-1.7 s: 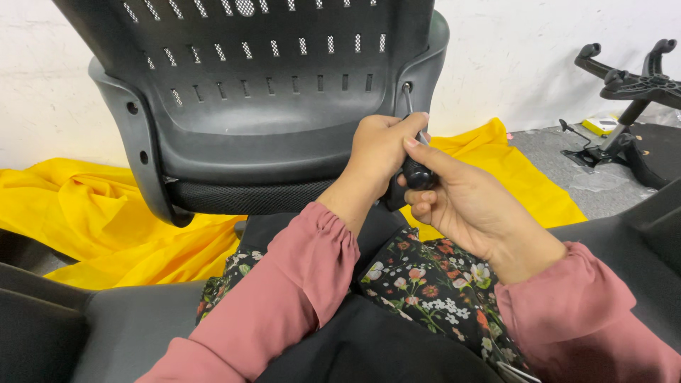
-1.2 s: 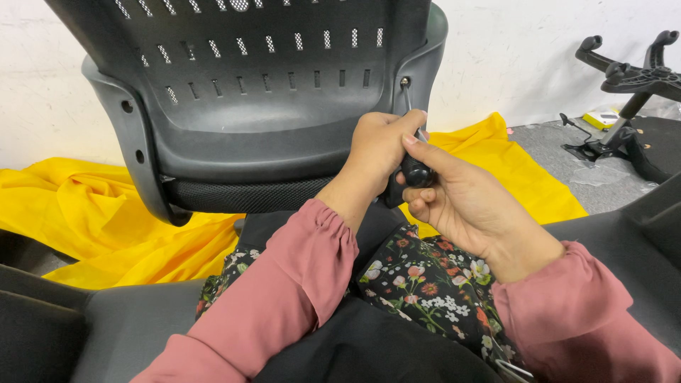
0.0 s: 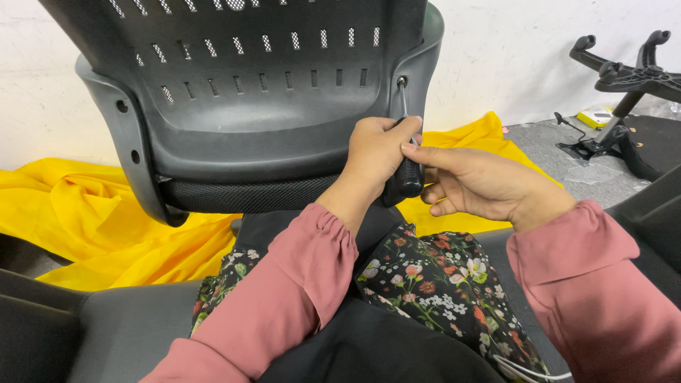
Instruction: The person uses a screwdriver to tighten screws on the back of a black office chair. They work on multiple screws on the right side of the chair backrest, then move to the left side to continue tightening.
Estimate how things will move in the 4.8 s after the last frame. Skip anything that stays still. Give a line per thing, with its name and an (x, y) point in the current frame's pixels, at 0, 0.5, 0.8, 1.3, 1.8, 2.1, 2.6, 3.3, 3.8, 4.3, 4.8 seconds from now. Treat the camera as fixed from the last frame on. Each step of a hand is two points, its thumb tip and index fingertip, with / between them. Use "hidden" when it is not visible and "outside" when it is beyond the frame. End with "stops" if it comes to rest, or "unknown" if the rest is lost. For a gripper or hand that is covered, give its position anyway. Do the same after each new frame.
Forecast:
black-handled screwdriver: (409, 162) (408, 165) (406, 163) (406, 154) (407, 156) (406, 158) (406, 157) (407, 156) (385, 154) (229, 250) (297, 189)
left hand: (416, 120)/(416, 143) (416, 121)/(415, 145) (414, 118)/(415, 142) (413, 118)/(416, 143) (415, 121)/(417, 144) (416, 122)/(416, 145) (413, 122)/(416, 143) (414, 117)/(396, 113) (285, 163)/(284, 160) (97, 293)/(101, 296) (188, 210)/(187, 208)
right hand: (412, 148)/(412, 163) (410, 151)/(412, 166) (407, 146)/(410, 161) (432, 137)/(418, 161) (440, 130)/(421, 148) (460, 150)/(454, 162) (414, 98)/(414, 105) (418, 144)/(402, 169) (371, 178)/(375, 185) (234, 296)/(241, 293) (303, 245)/(306, 231)

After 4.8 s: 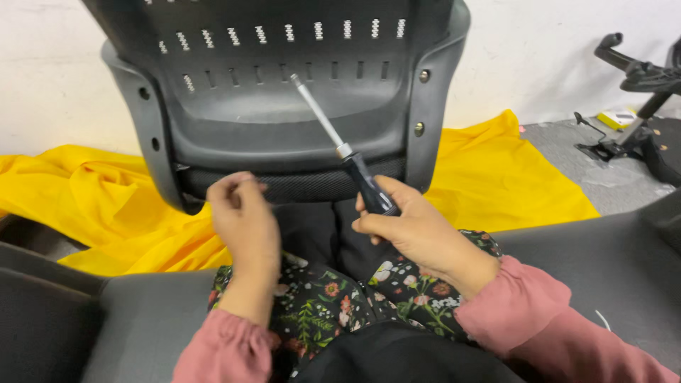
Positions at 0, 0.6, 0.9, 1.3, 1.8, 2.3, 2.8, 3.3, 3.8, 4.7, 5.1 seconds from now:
black-handled screwdriver: (358, 170) (567, 225) (585, 251) (659, 282) outside outside (615, 107) (506, 68) (474, 158) (470, 146) (473, 143)
left hand: (248, 180)/(245, 178) (529, 263)/(530, 251) (523, 319)/(540, 289) (516, 324)/(537, 302) (515, 325)/(530, 305) (517, 297)/(523, 290) (504, 180)/(504, 174) (449, 120)/(452, 129) (490, 117)/(469, 142) (469, 115)/(470, 143) (474, 107)/(480, 145)
right hand: (357, 225)/(362, 213) (558, 252)/(575, 249) (579, 277)/(598, 272) (634, 297)/(663, 307) outside outside (607, 131)/(598, 143) (491, 92)/(497, 100) (484, 144)/(458, 161) (494, 145)/(467, 159) (495, 139)/(473, 161)

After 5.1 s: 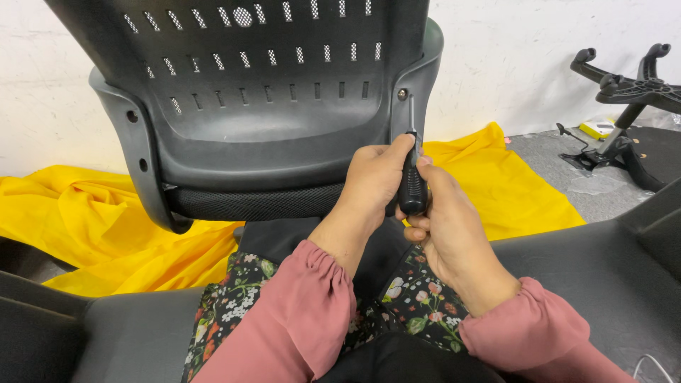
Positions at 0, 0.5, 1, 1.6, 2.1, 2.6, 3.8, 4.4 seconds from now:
black-handled screwdriver: (411, 165) (411, 160) (379, 177) (407, 187) (419, 197) (421, 151) (409, 157) (416, 155)
left hand: (408, 132)/(419, 166) (407, 130)/(418, 159) (347, 95)/(367, 102) (400, 109)/(411, 129) (405, 138)/(415, 144) (429, 147)/(425, 155) (406, 130)/(414, 156) (415, 128)/(420, 154)
right hand: (428, 161)/(412, 183) (426, 154)/(416, 177) (389, 210)/(385, 209) (416, 198)/(411, 204) (431, 186)/(413, 198) (437, 173)/(414, 183) (429, 157)/(408, 169) (436, 153)/(411, 165)

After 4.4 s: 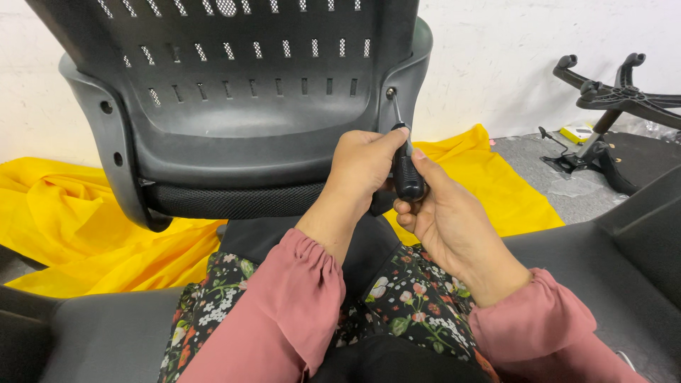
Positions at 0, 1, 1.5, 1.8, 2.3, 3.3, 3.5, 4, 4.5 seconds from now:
black-handled screwdriver: (403, 156) (411, 147) (407, 148) (411, 144) (403, 139) (401, 148) (400, 146) (400, 142) (401, 148)
left hand: (403, 129)/(408, 155) (415, 112)/(401, 145) (410, 117)/(401, 141) (409, 114)/(404, 137) (401, 105)/(392, 139) (414, 109)/(407, 135) (405, 113)/(404, 136) (390, 105)/(406, 126) (402, 109)/(398, 125)
right hand: (423, 154)/(399, 167) (430, 133)/(400, 149) (425, 135)/(401, 154) (441, 131)/(400, 151) (428, 127)/(402, 139) (413, 145)/(400, 149) (406, 147)/(395, 149) (424, 149)/(404, 148) (412, 150)/(403, 158)

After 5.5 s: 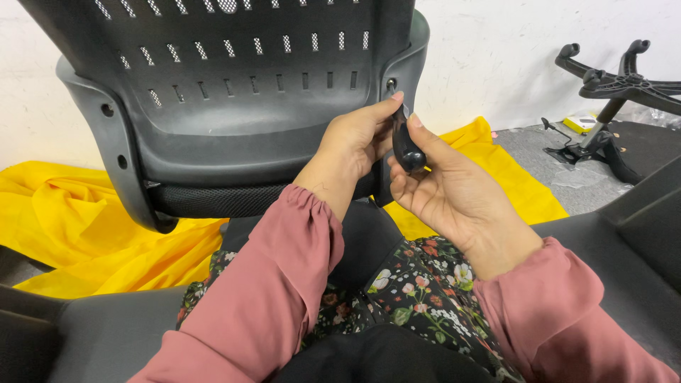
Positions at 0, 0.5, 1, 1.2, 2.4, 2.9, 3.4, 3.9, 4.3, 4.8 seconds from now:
black-handled screwdriver: (403, 134) (403, 127) (406, 137) (404, 133) (405, 132) (411, 131) (409, 135) (413, 128) (415, 123) (409, 130)
left hand: (398, 95)/(399, 109) (394, 87)/(399, 110) (398, 101)/(402, 117) (397, 96)/(401, 113) (405, 93)/(401, 110) (401, 94)/(406, 110) (406, 101)/(401, 119) (390, 107)/(408, 110) (390, 104)/(411, 102) (406, 92)/(405, 106)
right hand: (419, 125)/(402, 133) (430, 117)/(403, 126) (428, 131)/(396, 144) (426, 127)/(398, 132) (428, 126)/(406, 133) (434, 127)/(404, 129) (403, 153)/(414, 145) (437, 121)/(421, 135) (440, 110)/(423, 126) (402, 148)/(417, 129)

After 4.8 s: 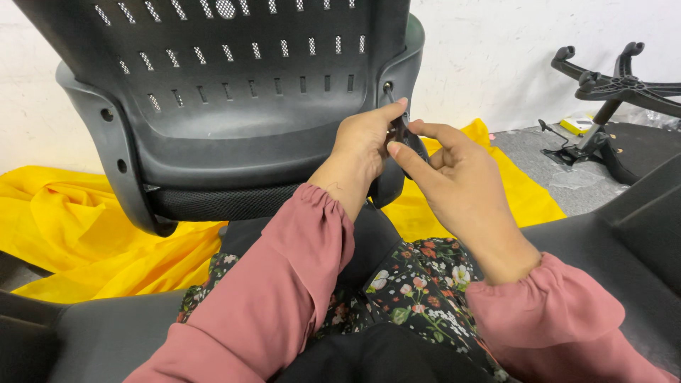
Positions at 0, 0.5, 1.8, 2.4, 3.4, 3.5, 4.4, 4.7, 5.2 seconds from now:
black-handled screwdriver: (405, 134) (408, 128) (414, 127) (408, 134) (411, 129) (413, 126) (410, 116) (405, 125) (423, 122)
left hand: (402, 96)/(402, 111) (394, 93)/(401, 110) (396, 102)/(405, 111) (350, 174)/(328, 117) (343, 172)/(345, 148) (342, 173)/(345, 150) (342, 175)/(344, 151) (341, 177)/(344, 152) (338, 165)/(341, 150)
right hand: (398, 152)/(413, 133) (400, 152)/(415, 129) (429, 127)/(417, 133) (411, 156)/(409, 152) (404, 148)/(413, 123) (411, 138)/(413, 120) (405, 126)/(405, 111) (394, 135)/(405, 115) (433, 114)/(423, 120)

